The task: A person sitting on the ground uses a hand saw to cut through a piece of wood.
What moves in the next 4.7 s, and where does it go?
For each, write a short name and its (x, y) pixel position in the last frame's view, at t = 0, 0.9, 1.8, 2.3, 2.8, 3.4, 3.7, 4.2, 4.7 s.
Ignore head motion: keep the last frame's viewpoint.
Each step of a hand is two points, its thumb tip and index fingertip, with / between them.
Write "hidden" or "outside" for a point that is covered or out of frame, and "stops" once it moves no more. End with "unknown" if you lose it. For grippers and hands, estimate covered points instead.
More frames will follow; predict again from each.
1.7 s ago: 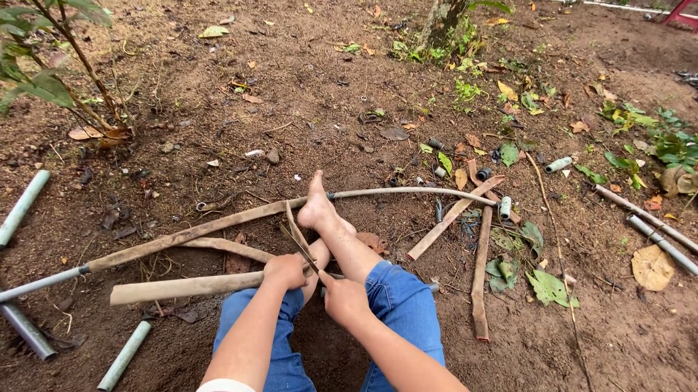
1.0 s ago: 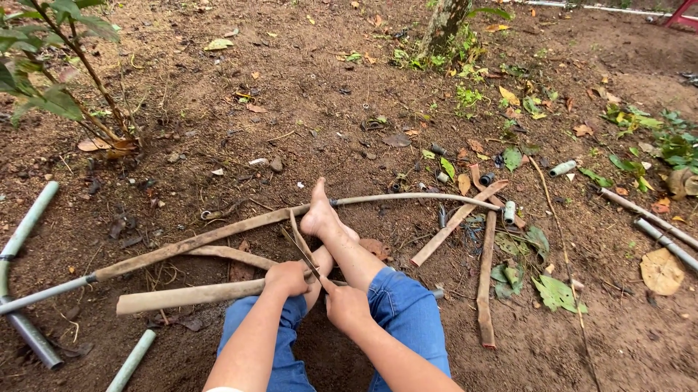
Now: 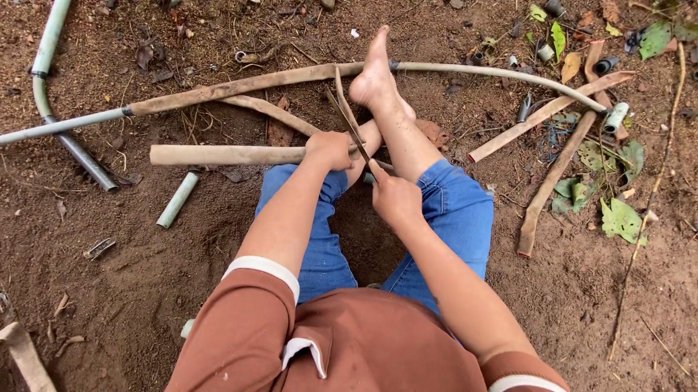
hand saw: (351, 131) (353, 137) (354, 144) (365, 163) (358, 155) (357, 148) stops
left hand: (351, 165)/(340, 152) (353, 170)/(340, 155) (345, 173)/(340, 163) (349, 171)/(341, 164) (345, 175)/(338, 163) (345, 173)/(339, 166) (343, 173)/(336, 161) (347, 170)/(340, 163) (346, 172)/(342, 166)
right hand: (379, 183)/(374, 159) (379, 189)/(373, 165) (372, 196)/(369, 172) (387, 220)/(387, 191) (378, 216)/(376, 187) (384, 199)/(380, 174) (384, 207)/(381, 181) stops

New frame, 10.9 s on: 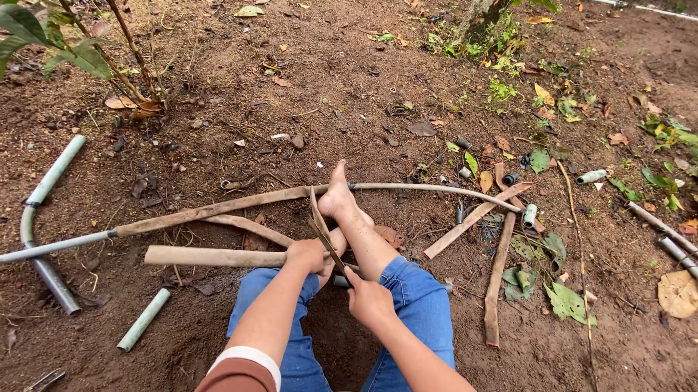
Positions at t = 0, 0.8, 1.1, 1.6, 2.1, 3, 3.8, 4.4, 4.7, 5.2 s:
hand saw: (329, 248) (330, 242) (327, 243) (330, 245) (327, 244) (322, 236) (331, 258) (332, 258) (326, 248) (324, 246)
right hand: (357, 291)/(352, 268) (352, 289)/(349, 264) (352, 287)/(347, 264) (354, 291)/(351, 268) (353, 293)/(349, 267) (343, 276)/(347, 258) (350, 300)/(357, 296) (352, 304)/(357, 298) (345, 288)/(352, 286) (345, 287)/(352, 284)

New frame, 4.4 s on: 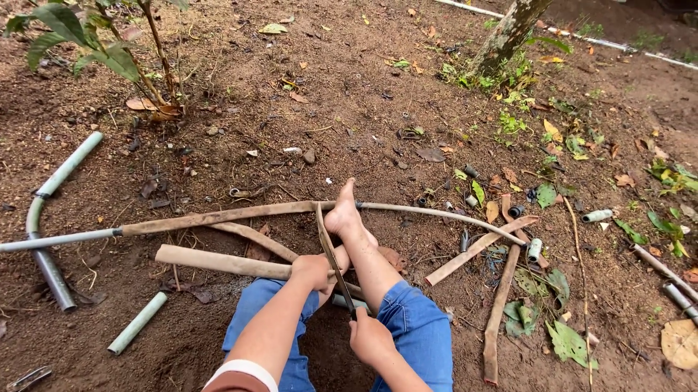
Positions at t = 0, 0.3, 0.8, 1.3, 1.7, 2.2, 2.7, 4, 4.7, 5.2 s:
hand saw: (337, 272) (332, 262) (330, 260) (330, 258) (332, 259) (334, 263) (342, 272) (343, 270) (334, 262) (336, 261)
wide flat tan stick: (241, 266) (240, 270) (239, 273) (241, 270) (244, 265) (244, 265) (244, 272) (242, 269) (241, 274) (242, 280)
left hand: (322, 290)/(317, 278) (322, 292)/(318, 278) (324, 293)/(317, 281) (324, 293)/(317, 279) (321, 290)/(318, 281) (326, 291)/(318, 281) (328, 292)/(320, 280) (330, 292)/(322, 278) (328, 294)/(322, 282) (335, 298)/(326, 284)
right hand: (354, 321)/(360, 315) (348, 304)/(355, 302) (348, 302)/(355, 300) (347, 298)/(354, 298) (350, 302)/(357, 302) (353, 305)/(358, 304) (361, 313)/(367, 314) (358, 312)/(365, 312) (350, 301)/(356, 302) (354, 300)/(361, 303)

